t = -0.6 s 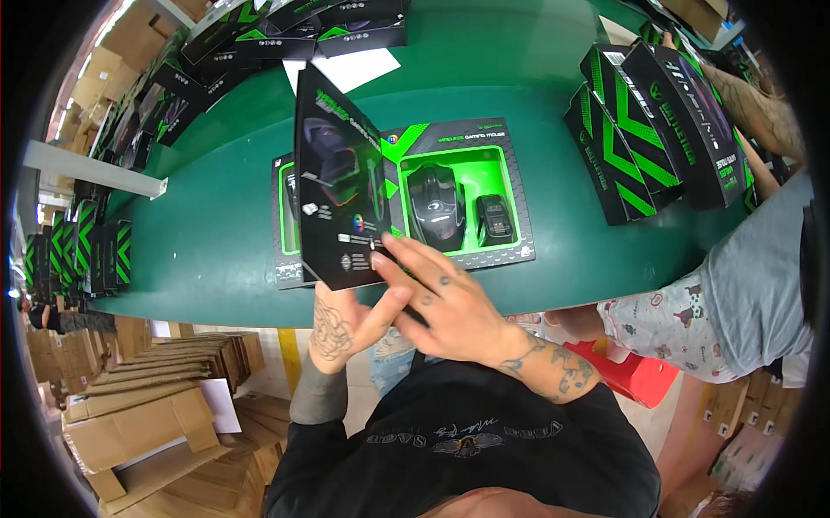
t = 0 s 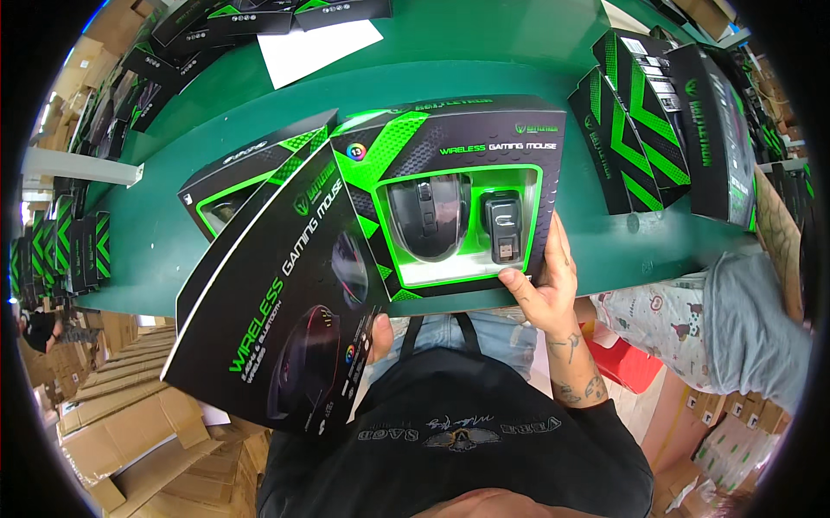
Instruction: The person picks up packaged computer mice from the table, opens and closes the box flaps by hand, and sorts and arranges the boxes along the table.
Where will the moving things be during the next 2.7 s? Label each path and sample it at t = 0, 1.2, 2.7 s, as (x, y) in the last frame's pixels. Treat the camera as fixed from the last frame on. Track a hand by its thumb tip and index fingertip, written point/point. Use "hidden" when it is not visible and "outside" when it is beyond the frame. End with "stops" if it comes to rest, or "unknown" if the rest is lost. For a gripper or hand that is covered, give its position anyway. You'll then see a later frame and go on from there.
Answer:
black and green gaming mouse box: (451, 201) (486, 179) (486, 179)
black and green gaming mouse box: (246, 184) (246, 184) (520, 54)
left hand: (381, 297)/(378, 267) (268, 243)/(210, 209) (510, 10)/(497, 16)
right hand: (503, 268)/(542, 201) (576, 252)/(614, 180) (712, 377)/(724, 373)

